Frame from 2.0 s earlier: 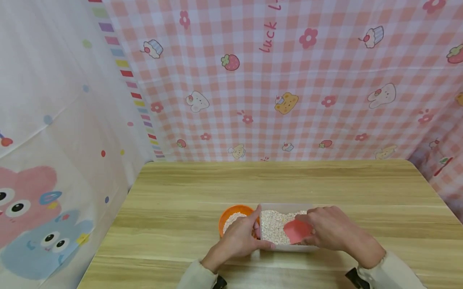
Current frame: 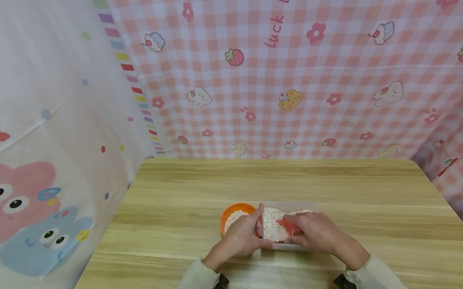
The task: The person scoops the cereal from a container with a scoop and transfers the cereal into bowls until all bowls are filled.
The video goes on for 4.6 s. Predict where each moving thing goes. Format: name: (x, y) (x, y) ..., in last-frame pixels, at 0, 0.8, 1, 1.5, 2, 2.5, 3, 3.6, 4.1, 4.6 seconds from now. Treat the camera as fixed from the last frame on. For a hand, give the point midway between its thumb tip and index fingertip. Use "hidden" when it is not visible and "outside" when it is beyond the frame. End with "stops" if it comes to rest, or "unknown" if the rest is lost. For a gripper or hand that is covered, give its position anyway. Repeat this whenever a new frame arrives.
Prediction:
left hand: (267, 219) (267, 219) (267, 219) (267, 219) (267, 219) (267, 219) (262, 215) (238, 207) (235, 212) (238, 218)
right hand: (280, 227) (288, 225) (289, 224) (292, 222) stops

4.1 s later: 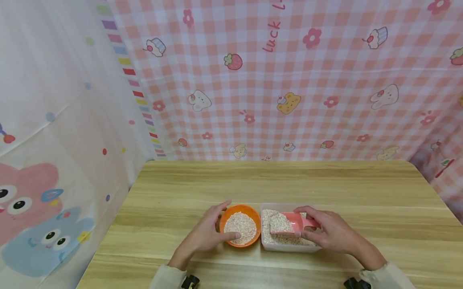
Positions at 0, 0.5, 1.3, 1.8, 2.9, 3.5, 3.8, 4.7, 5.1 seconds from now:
pink plastic scoop: (291, 223) (291, 223) (291, 223) (291, 216) (272, 211) (264, 214) stops
right hand: (291, 220) (291, 220) (291, 220) (293, 214) (274, 208) (266, 211) stops

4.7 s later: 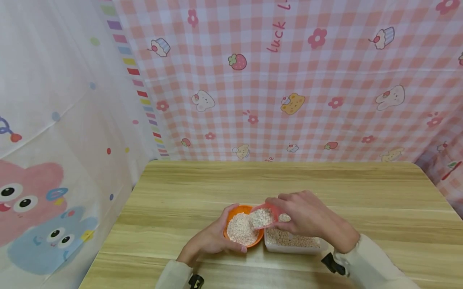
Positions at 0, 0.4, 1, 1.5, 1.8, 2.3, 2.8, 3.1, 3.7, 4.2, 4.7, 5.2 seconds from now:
pink plastic scoop: (265, 217) (267, 216) (264, 219) (262, 221) (265, 218) (283, 212) (301, 212) (307, 216) (309, 220) (307, 220) (302, 220) (299, 219)
right hand: (266, 212) (267, 212) (263, 215) (260, 218) (264, 215) (283, 210) (303, 210) (309, 214) (309, 217) (305, 218) (298, 218) (296, 217)

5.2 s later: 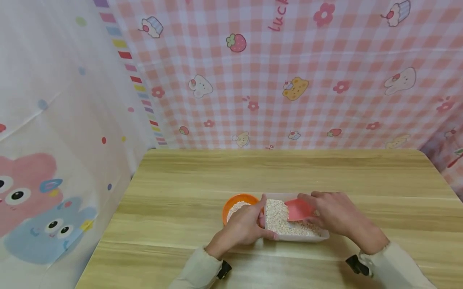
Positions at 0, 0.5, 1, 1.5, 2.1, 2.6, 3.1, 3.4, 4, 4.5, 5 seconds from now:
pink plastic scoop: (300, 210) (295, 210) (289, 209) (288, 210) (290, 212) (293, 211) stops
left hand: (268, 210) (269, 210) (269, 211) (268, 211) (268, 211) (268, 211) (268, 211) (268, 210) (262, 208) (247, 203) (238, 202)
right hand: (297, 207) (290, 207) (283, 208) (283, 208) (289, 208) (293, 208) stops

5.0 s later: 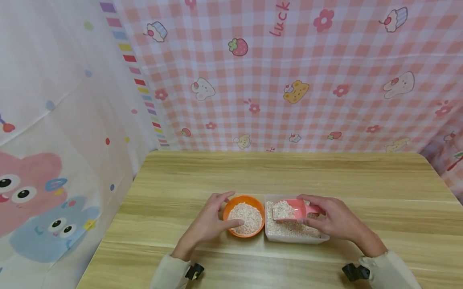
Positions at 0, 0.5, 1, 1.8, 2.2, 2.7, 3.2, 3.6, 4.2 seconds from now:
pink plastic scoop: (293, 210) (293, 209) (293, 209) (292, 209) (293, 208) (292, 205) (283, 201) (275, 200) (264, 203)
right hand: (295, 206) (294, 206) (294, 206) (293, 206) (294, 206) (294, 203) (286, 197) (278, 197) (265, 199)

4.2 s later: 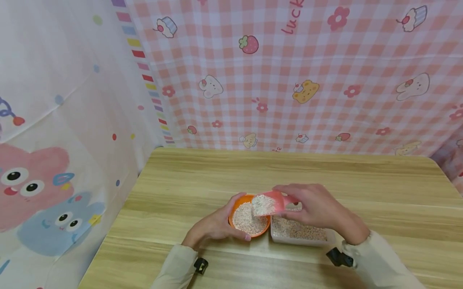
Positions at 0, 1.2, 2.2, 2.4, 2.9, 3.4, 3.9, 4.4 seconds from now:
pink plastic scoop: (271, 204) (262, 210) (260, 205) (261, 202) (281, 201) (304, 206) (310, 217) (307, 224)
left hand: (246, 210) (246, 210) (246, 209) (246, 209) (246, 209) (253, 201) (266, 209) (275, 215)
right hand: (272, 200) (263, 205) (256, 202) (260, 198) (280, 200) (304, 205) (309, 214) (305, 220)

